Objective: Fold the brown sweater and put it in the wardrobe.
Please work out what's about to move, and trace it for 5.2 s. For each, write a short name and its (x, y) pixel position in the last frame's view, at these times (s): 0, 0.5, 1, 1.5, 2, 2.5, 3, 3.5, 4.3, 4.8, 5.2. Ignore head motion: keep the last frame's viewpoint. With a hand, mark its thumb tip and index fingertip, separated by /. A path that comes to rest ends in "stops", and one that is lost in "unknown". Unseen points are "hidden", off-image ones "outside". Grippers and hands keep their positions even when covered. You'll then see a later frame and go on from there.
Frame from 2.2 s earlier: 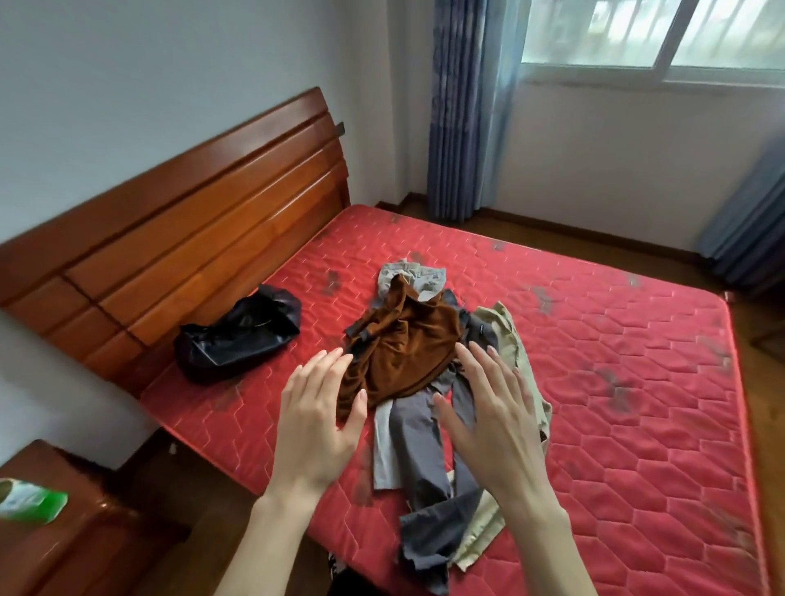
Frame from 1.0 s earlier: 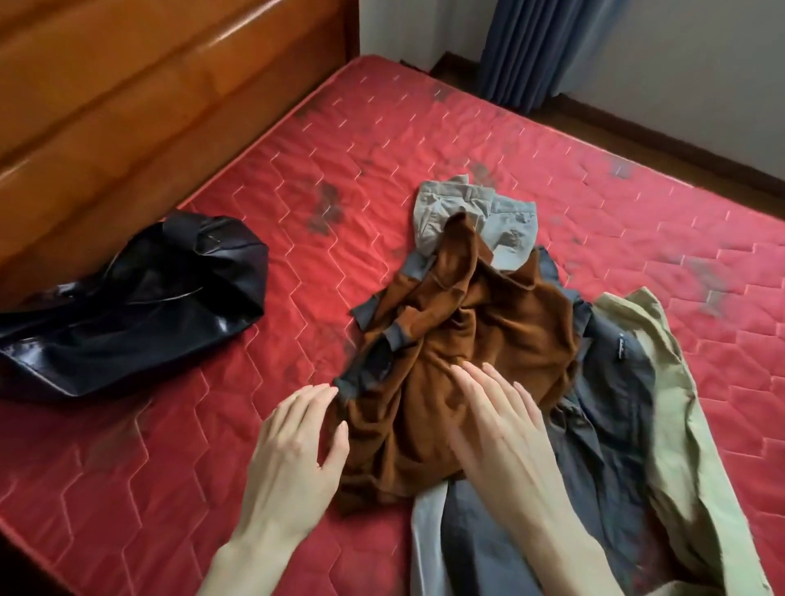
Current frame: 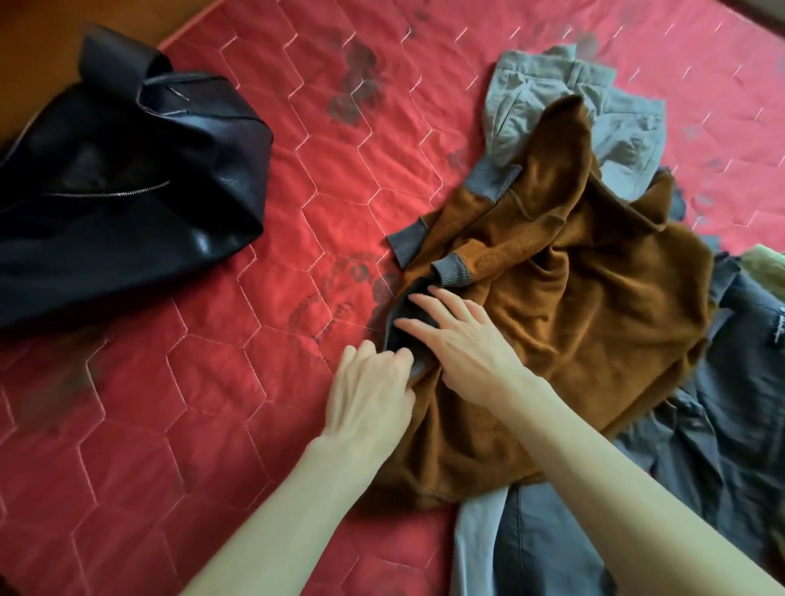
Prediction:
brown sweater with gray trim: (552, 313) (549, 351) outside hidden hidden hidden hidden hidden hidden hidden hidden
left hand: (409, 371)/(403, 371) (429, 407)/(402, 359) outside unknown
right hand: (434, 352)/(397, 313) (536, 359)/(518, 284) outside unknown

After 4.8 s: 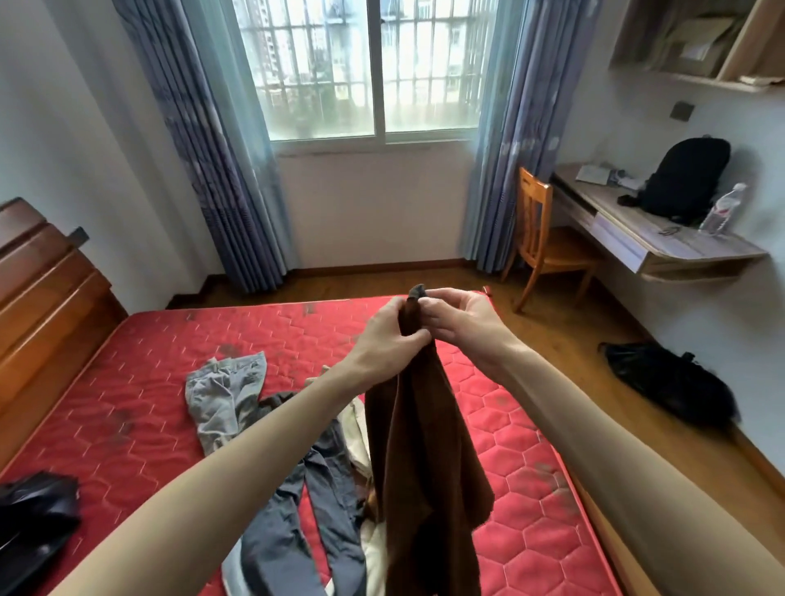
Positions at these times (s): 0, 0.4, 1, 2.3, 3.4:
brown sweater with gray trim: (429, 467) (397, 452) (355, 416) (388, 409) (420, 509)
left hand: (425, 333)/(425, 315) (392, 334)/(404, 335) (312, 312)/(324, 315) (305, 311)/(289, 322) (344, 442)/(310, 457)
right hand: (425, 304)/(418, 299) (457, 373)/(432, 320) (411, 359)/(416, 368) (458, 278)/(457, 285) (527, 497)/(528, 511)

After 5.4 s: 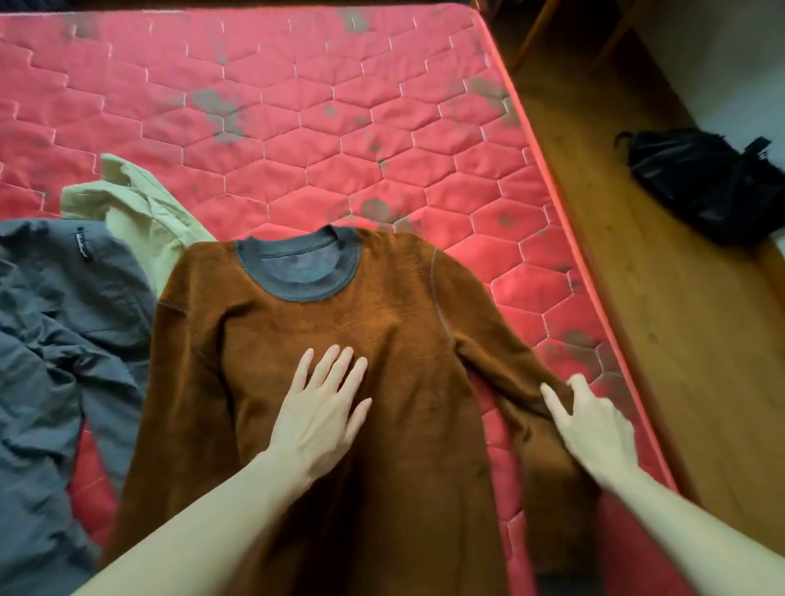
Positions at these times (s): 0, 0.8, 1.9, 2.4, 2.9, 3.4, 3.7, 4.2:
brown sweater with gray trim: (365, 424) (353, 383) (372, 387) (384, 387) (369, 399) (385, 415) (362, 405) (345, 410)
left hand: (367, 399)/(357, 366) (458, 329)/(477, 294) (497, 296)/(493, 290) (501, 277)/(502, 273) (474, 322)/(461, 286) (449, 260)/(456, 288) (286, 282)/(288, 279) (183, 347)/(193, 340)
right hand: (541, 384)/(576, 377) (614, 380)/(604, 361) (630, 310)/(641, 307) (673, 302)/(718, 308) (751, 301)/outside (452, 327)/(451, 280) (405, 352)/(398, 328) (456, 290)/(457, 281)

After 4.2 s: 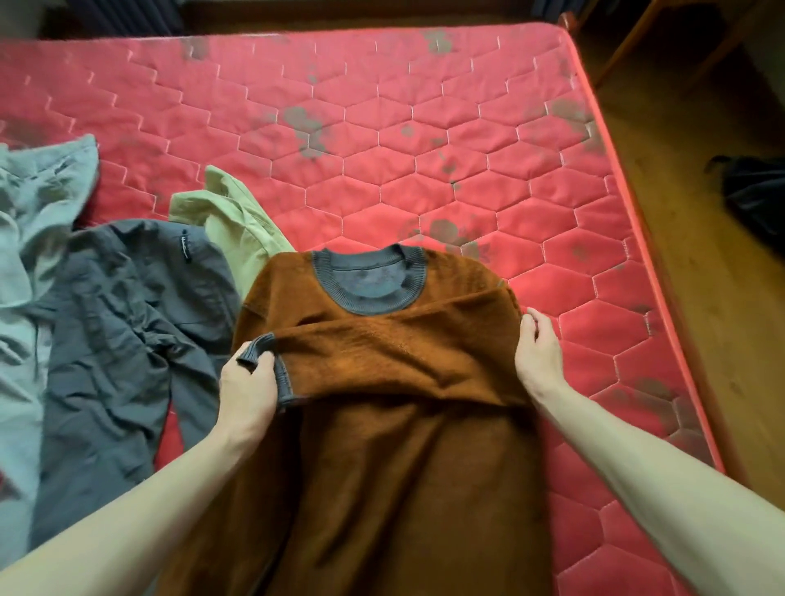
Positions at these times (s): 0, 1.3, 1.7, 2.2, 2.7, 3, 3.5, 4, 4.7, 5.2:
brown sweater with gray trim: (405, 430) (404, 421) (390, 440) (342, 458) (315, 481) (285, 469) (292, 463) (218, 476) (194, 479) (249, 462)
left hand: (267, 350)/(275, 345) (263, 322)/(268, 346) (252, 409)/(245, 414) (153, 439)/(160, 469) (56, 537)/(75, 531) (12, 412)/(36, 428) outside/(6, 452) outside/(0, 422) outside outside
right hand: (526, 323)/(527, 313) (482, 326)/(485, 306) (305, 342)/(292, 308) (290, 319)/(290, 274) (255, 384)/(273, 336) (204, 376)/(219, 337) (208, 385)/(248, 347) (25, 470)/(39, 463) outside (134, 433)/(162, 390)

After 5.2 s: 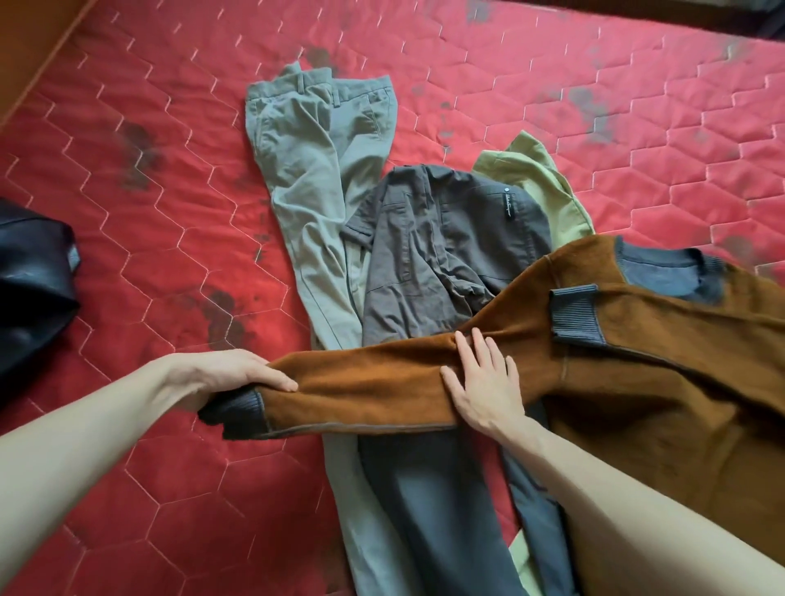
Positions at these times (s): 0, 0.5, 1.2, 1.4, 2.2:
brown sweater with gray trim: (662, 424) (759, 452) (757, 449) (737, 441) (717, 439)
left hand: (296, 391)/(289, 399) (492, 299)/(494, 310) (633, 324)/(590, 343) (627, 286)/(587, 300) (655, 378)/(660, 343)
right hand: (446, 365)/(461, 332) (433, 405)/(456, 345) outside outside outside

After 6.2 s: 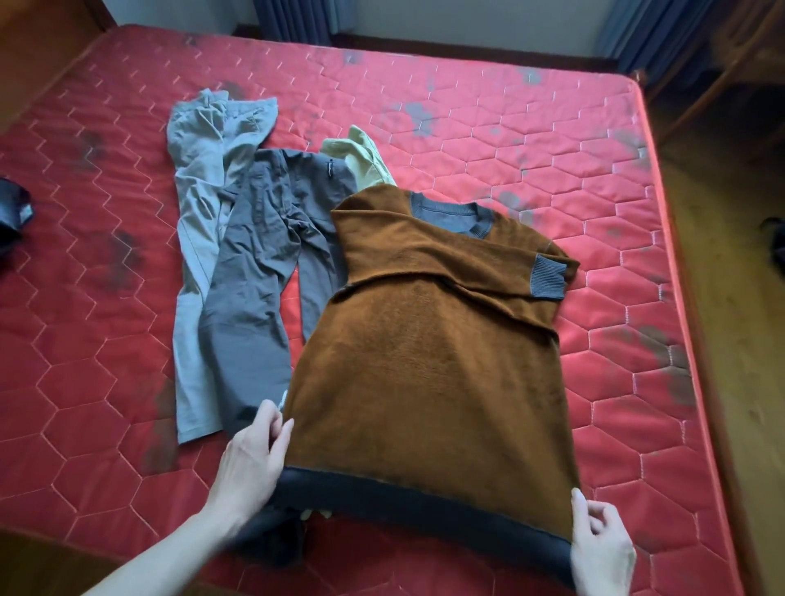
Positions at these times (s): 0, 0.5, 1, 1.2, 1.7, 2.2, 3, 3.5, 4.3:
brown sweater with gray trim: hidden hidden (456, 319) (445, 301) (442, 276) (445, 288) (444, 287) (445, 283) (441, 291)

